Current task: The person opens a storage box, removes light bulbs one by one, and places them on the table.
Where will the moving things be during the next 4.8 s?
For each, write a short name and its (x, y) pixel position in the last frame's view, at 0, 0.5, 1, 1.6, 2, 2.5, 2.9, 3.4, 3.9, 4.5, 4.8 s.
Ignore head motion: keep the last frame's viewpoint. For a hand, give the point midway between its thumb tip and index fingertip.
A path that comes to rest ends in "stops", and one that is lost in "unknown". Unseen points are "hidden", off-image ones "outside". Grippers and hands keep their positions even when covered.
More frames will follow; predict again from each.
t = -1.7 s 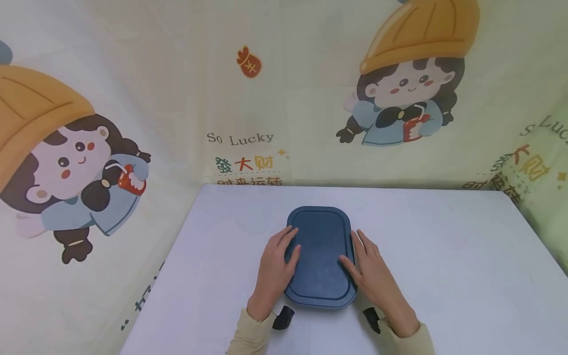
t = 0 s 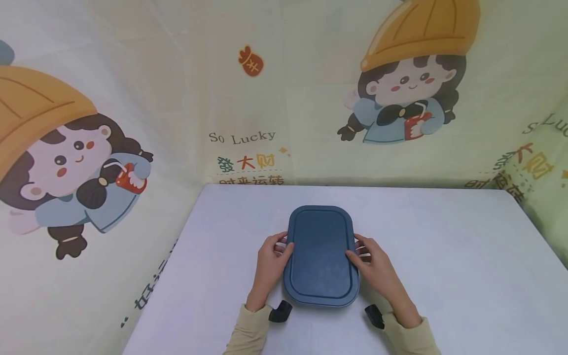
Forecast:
dark blue box lid: (320, 253) (321, 254) (322, 254) (322, 251) (321, 251) (315, 252) (308, 251) (298, 249) (289, 250) (280, 251) (275, 252)
left hand: (290, 240) (290, 241) (290, 242) (289, 241) (289, 241) (282, 242) (276, 240) (268, 238) (259, 238) (250, 241) (246, 243)
right hand: (351, 247) (352, 246) (353, 245) (355, 243) (355, 242) (349, 243) (341, 244) (332, 242) (321, 244) (311, 245) (304, 246)

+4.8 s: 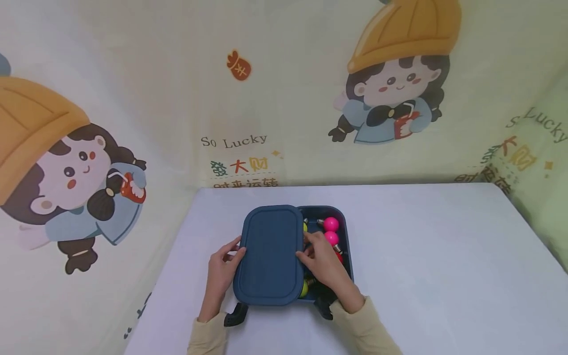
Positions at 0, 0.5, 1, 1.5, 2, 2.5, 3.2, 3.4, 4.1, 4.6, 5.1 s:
dark blue box lid: (270, 253) (263, 255) (260, 256) (252, 256) (247, 256) (242, 256) (241, 257) stops
left hand: (241, 245) (236, 248) (232, 250) (225, 251) (220, 252) (215, 253) (213, 257) (212, 258) (209, 258) (208, 258) (209, 253)
right hand: (298, 246) (288, 248) (285, 247) (277, 249) (270, 248) (262, 250) (263, 253) (263, 255) (262, 253) (258, 258) (255, 259)

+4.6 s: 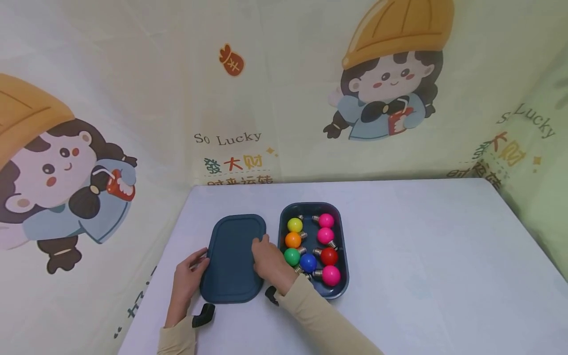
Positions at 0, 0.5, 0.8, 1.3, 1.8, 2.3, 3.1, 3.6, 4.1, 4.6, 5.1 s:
left hand: (203, 256) (203, 251) (208, 248) (219, 247) (238, 247) (256, 243) (279, 241) stops
right hand: (254, 255) (250, 256) (251, 252) (264, 249) (279, 251) (303, 248) (327, 246) (324, 242) (316, 238) (304, 232) (297, 229)

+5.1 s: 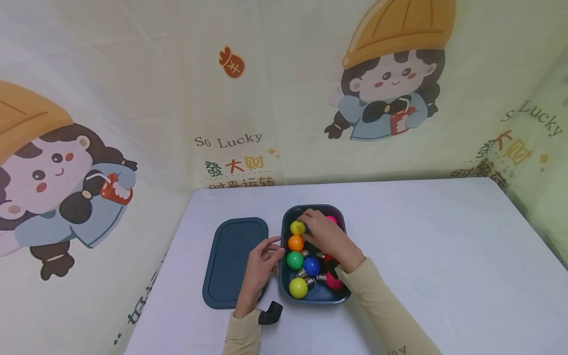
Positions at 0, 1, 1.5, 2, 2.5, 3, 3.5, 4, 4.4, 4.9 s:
yellow light bulb: (297, 228) (295, 227) (296, 227) (295, 227) (296, 227) (301, 221) (313, 220) (338, 217) (351, 219) (357, 221)
right hand: (300, 231) (294, 229) (293, 229) (293, 228) (294, 227) (298, 223) (315, 223) (340, 221) (354, 222) (359, 224)

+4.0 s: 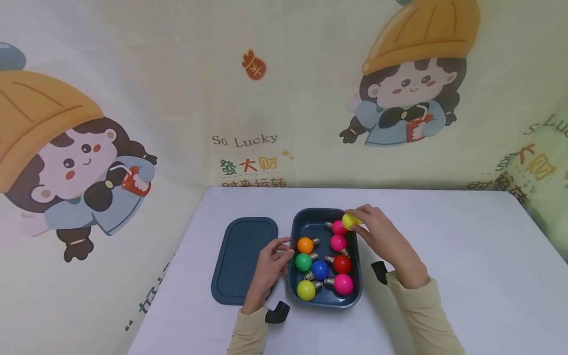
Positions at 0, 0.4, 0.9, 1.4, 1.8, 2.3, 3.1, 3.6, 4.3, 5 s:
yellow light bulb: (351, 221) (364, 224) (370, 226) stops
right hand: (352, 225) (366, 228) (371, 230) (370, 231) (370, 229) (362, 225) (341, 230) (336, 229) (331, 231) (329, 235)

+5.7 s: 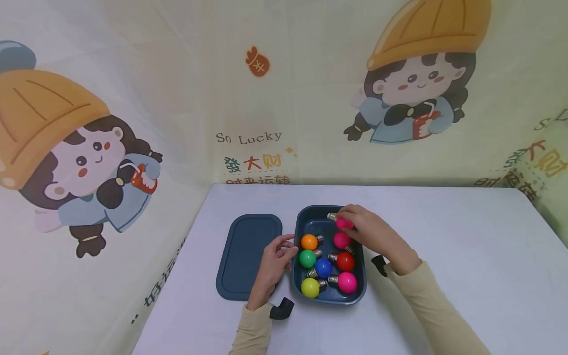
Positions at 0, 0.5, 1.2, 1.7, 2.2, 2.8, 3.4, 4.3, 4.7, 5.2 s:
pink light bulb: (344, 221) (357, 220) (378, 221) (394, 226) (408, 231) (412, 233) (412, 232) hidden hidden (416, 235)
right hand: (341, 228) (355, 227) (375, 227) (391, 229) (405, 235) (410, 238) (408, 236) (396, 228) (383, 229) (363, 230)

